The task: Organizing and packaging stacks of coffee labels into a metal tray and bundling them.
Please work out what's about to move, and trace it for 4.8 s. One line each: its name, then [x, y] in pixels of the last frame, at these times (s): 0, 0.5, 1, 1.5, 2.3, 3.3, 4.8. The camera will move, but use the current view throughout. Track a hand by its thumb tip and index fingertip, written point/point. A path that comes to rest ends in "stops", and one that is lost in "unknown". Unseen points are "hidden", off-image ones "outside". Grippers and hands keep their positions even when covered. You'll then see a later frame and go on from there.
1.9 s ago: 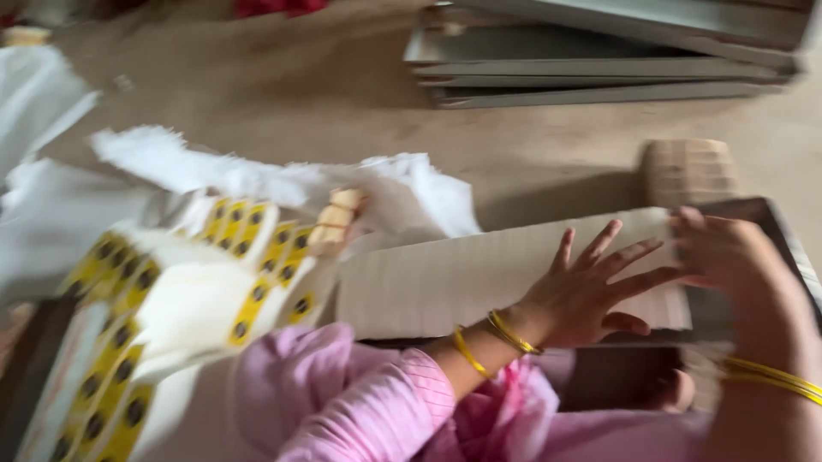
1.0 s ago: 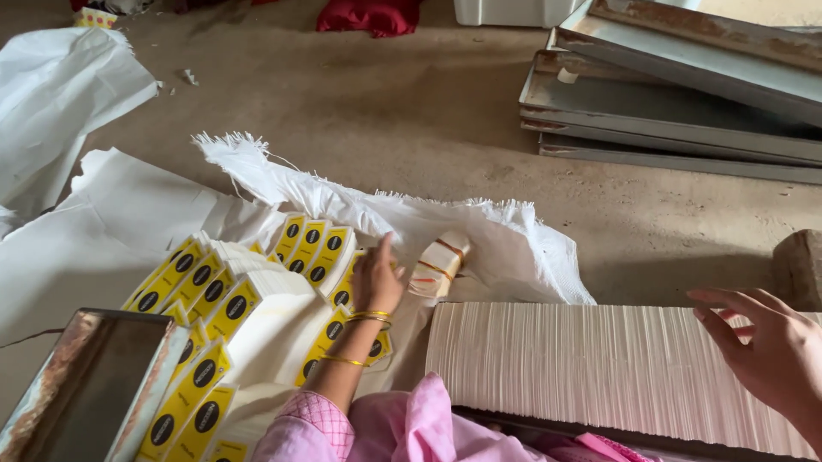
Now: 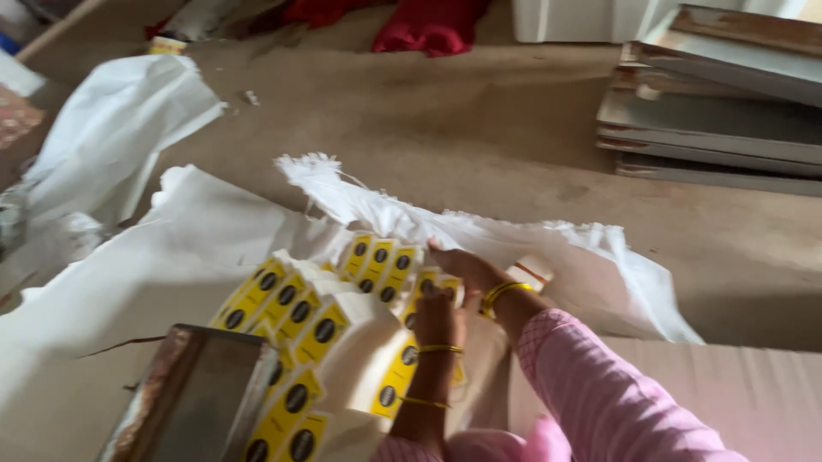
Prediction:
stack of yellow coffee labels: [434, 290] [413, 283] [416, 283] [415, 293] [407, 291] [403, 284] [530, 354]
left hand: [463, 303]/[443, 291] [426, 342]/[400, 321] [434, 342]/[402, 322] [439, 341]/[405, 324] [435, 339]/[405, 320] [434, 343]/[402, 322] [527, 409]/[499, 318]
right hand: [425, 239]/[440, 263] [401, 234]/[433, 240] [401, 236]/[425, 253] [397, 253]/[421, 263] [431, 229]/[443, 248] [413, 224]/[429, 247] [588, 235]/[590, 271]

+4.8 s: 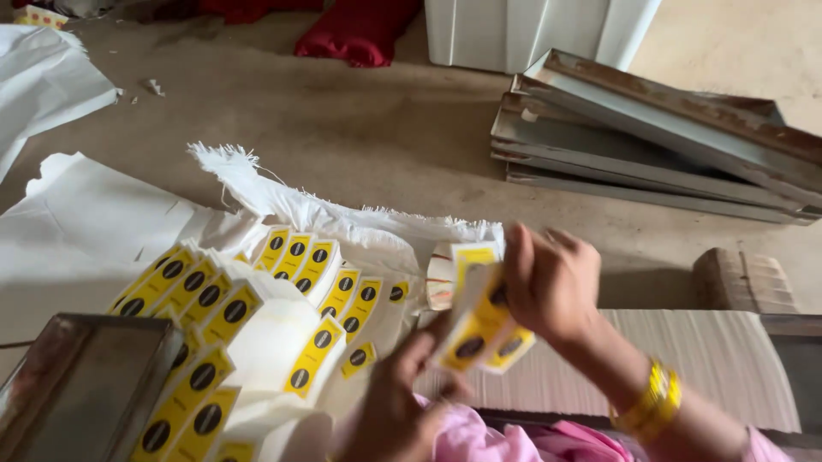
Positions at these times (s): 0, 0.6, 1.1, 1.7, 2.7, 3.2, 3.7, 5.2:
stack of yellow coffee labels: [483, 316] outside [537, 423] [583, 427] [567, 453] outside [538, 446] outside
left hand: [466, 386]/[441, 308] outside outside [459, 431]/[451, 416] [583, 452]/[558, 436] [551, 433]/[542, 435] unknown
right hand: [513, 233]/[515, 264] [696, 397]/[654, 334] [542, 455]/[541, 431] [586, 415]/[566, 409] [596, 429]/[547, 420] [603, 436]/[549, 418] outside/[518, 431] [381, 461]/[367, 424]

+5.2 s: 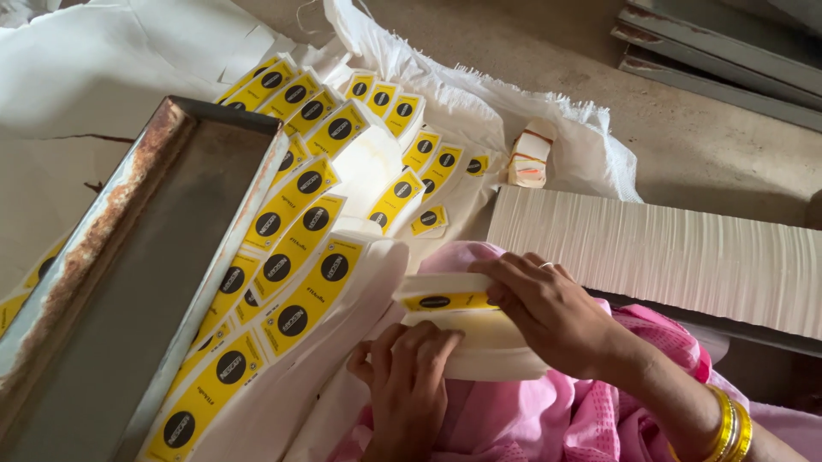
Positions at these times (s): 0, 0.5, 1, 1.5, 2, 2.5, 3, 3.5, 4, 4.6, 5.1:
stack of yellow coffee labels: [465, 326] [511, 334] [517, 332] [471, 328] [476, 322] [481, 321] [516, 319] [530, 338] [517, 338] [498, 333] [528, 322]
left hand: [435, 353]/[453, 331] [463, 336]/[480, 291] [463, 339]/[473, 264] [448, 336]/[448, 296] [376, 348]/[395, 291] [393, 337]/[394, 303] [524, 278]/[487, 223] [507, 275]/[497, 245] [499, 293]/[492, 257] [456, 347]/[471, 295] [577, 451]/[500, 306]
right hand: [491, 295]/[476, 265] [649, 278]/[548, 243] [656, 313]/[534, 248] [497, 355]/[488, 286] [488, 350]/[489, 290] [478, 351]/[502, 293] [484, 343]/[502, 295] [647, 314]/[560, 263] [504, 369]/[529, 284] [597, 351]/[601, 298] [504, 367]/[530, 313]

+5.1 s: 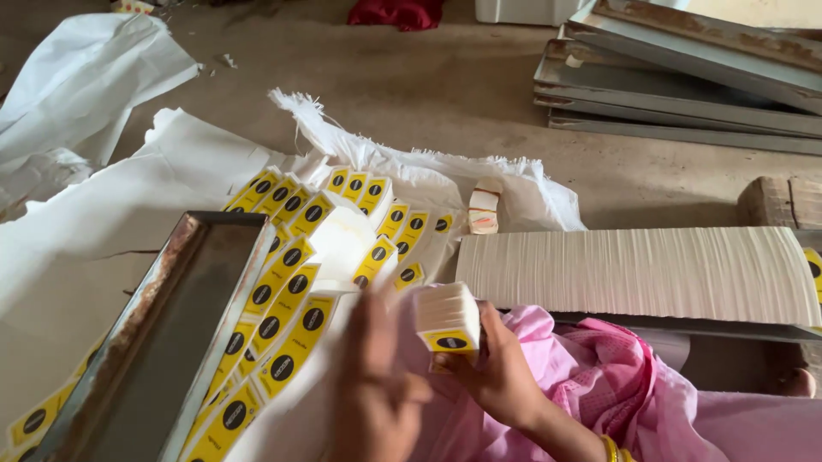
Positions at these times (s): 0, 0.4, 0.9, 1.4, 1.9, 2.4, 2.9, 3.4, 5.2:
stack of yellow coffee labels: [447, 321] [447, 329] [441, 327] [449, 327] [418, 329] [421, 343] [423, 347] [431, 346] hidden
left hand: [448, 385]/[392, 298] [483, 379]/[412, 278] [464, 376]/[407, 276] [450, 380]/[406, 250] [388, 380]/[377, 292] [360, 368]/[313, 320] [321, 348]/[351, 303] [343, 349]/[359, 304] unknown
right hand: [435, 359]/[447, 313] [430, 363]/[454, 310] [419, 356]/[457, 314] [416, 349]/[449, 310] [404, 354]/[439, 314] [424, 368]/[439, 319] [422, 372]/[439, 323] [422, 371]/[438, 322] [469, 337]/[468, 322]

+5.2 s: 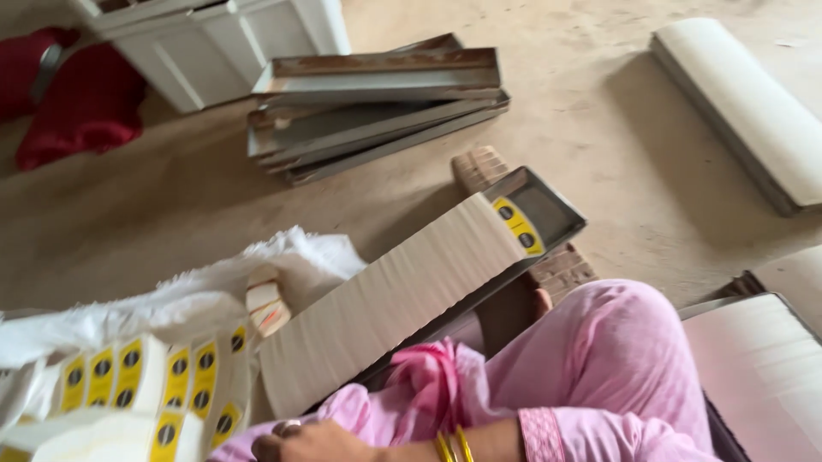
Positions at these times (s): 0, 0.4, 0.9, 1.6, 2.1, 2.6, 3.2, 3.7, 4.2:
stack of yellow coffee labels: hidden [539, 146] [544, 160] [491, 207] [483, 232] [482, 228] stops
right hand: [278, 461]/[274, 444] [532, 174]/[538, 161] [544, 164]/[553, 165] [497, 223]/[505, 223] [476, 203]/[472, 209] [475, 193]/[471, 197] [468, 194]/[471, 201] [472, 216]/[465, 197] [476, 219]/[466, 197]

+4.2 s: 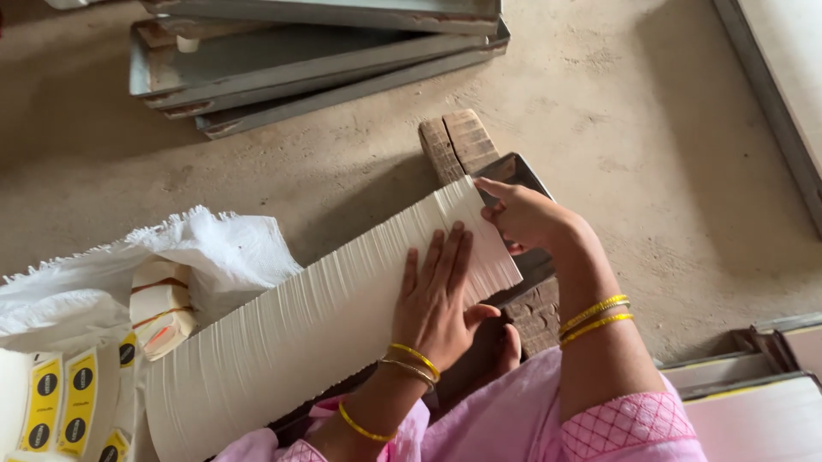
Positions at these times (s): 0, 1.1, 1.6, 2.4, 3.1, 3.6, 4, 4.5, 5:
stack of yellow coffee labels: [489, 232] [492, 236] [488, 235] [490, 254] [495, 249] [496, 245] [498, 255] stops
left hand: [503, 306]/[462, 230] [492, 300]/[501, 247] [510, 301]/[508, 240] [482, 242]/[453, 187] [471, 250]/[443, 196] [475, 269]/[444, 212] [487, 321]/[487, 250] [281, 346]/[266, 309] [157, 384]/[97, 360]
right hand: [487, 217]/[475, 181] [482, 225]/[475, 186] [495, 215]/[470, 191] [478, 233]/[470, 190] [498, 237]/[475, 192] [499, 234]/[471, 192] [491, 229]/[465, 193] [534, 184]/[529, 166] unknown

